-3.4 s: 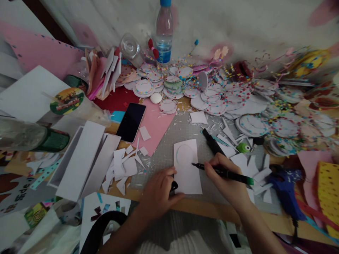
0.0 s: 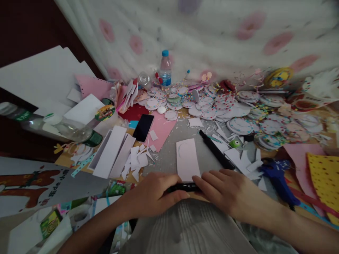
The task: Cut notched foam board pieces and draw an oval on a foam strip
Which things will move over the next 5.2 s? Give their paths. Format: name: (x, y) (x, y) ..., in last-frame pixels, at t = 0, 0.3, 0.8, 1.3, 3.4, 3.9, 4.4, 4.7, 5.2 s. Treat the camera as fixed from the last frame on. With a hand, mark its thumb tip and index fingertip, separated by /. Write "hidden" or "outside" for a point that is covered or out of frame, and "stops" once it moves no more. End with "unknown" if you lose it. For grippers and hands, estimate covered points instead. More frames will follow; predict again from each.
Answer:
black marker with green end: (195, 187) (192, 197) (195, 207) (208, 149) (183, 179) (207, 163) (232, 146) (216, 143) (208, 148)
black marker cap: (175, 187) (180, 197) (184, 206) (177, 159) (175, 180) (167, 178) (160, 176) (187, 186) (187, 185)
left hand: (188, 195)/(181, 194) (189, 207)/(184, 198) (192, 216)/(189, 210) (175, 179)/(175, 159) (190, 184)/(177, 192) (206, 213)/(183, 216) (171, 174)/(165, 186) (192, 186)/(190, 184) (190, 182)/(189, 183)
right hand: (199, 191)/(195, 182) (201, 200)/(195, 194) (206, 209)/(197, 199) (195, 140)/(189, 155) (191, 181)/(193, 184) unknown

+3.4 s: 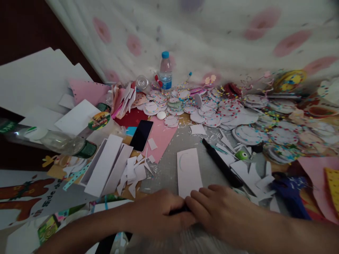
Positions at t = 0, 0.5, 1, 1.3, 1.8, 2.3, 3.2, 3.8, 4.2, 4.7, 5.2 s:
black marker with green end: (186, 207) (215, 189) (246, 171) (224, 161) (214, 164) (211, 157) (214, 159) (219, 164) (222, 171) (218, 174) (206, 186)
black marker cap: (177, 210) (168, 205) (159, 201) (190, 206) stops
left hand: (195, 217)/(179, 226) outside (173, 201)/(164, 213) (196, 208)/(193, 203) (193, 203)/(192, 202) (194, 203)/(192, 202) (192, 202)/(193, 199) (193, 203)/(193, 200) (194, 203)/(194, 200) (194, 203)/(193, 201) (194, 203)/(192, 202)

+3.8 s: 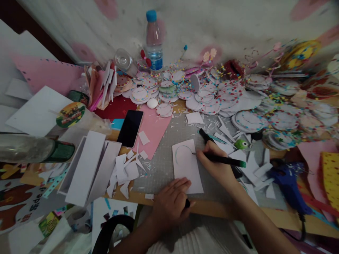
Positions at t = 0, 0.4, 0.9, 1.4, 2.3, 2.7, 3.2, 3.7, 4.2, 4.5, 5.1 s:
black marker with green end: (219, 159) (222, 166) (218, 170) (205, 184) (218, 184) (233, 181) (231, 173) (203, 156) (201, 158) (201, 158) (201, 154)
left hand: (191, 201)/(191, 198) (192, 201)/(192, 198) (192, 202)/(191, 199) (192, 202)/(189, 200) (192, 202)/(191, 199) (191, 201)/(192, 190) (187, 199)/(189, 198) (184, 196)/(189, 198) stops
right hand: (198, 150)/(208, 157) (199, 156)/(210, 163) (195, 162)/(205, 169) (189, 176)/(188, 174) (200, 176)/(198, 173) (213, 173)/(208, 165) (205, 158)/(207, 160) (186, 146)/(193, 154) (183, 149)/(191, 157) (184, 154)/(193, 159) (183, 147)/(192, 154)

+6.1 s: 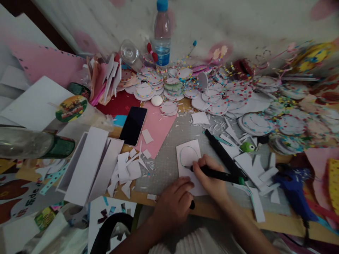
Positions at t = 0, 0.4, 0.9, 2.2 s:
black marker with green end: (215, 174) (217, 170) (238, 167) outside
black marker cap: (192, 205) (192, 204) (190, 202) outside
left hand: (189, 198)/(193, 201) (188, 199)/(193, 200) (192, 202)/(193, 201) outside
right hand: (194, 163)/(203, 173) (198, 162)/(207, 169) (211, 156)/(220, 164) unknown

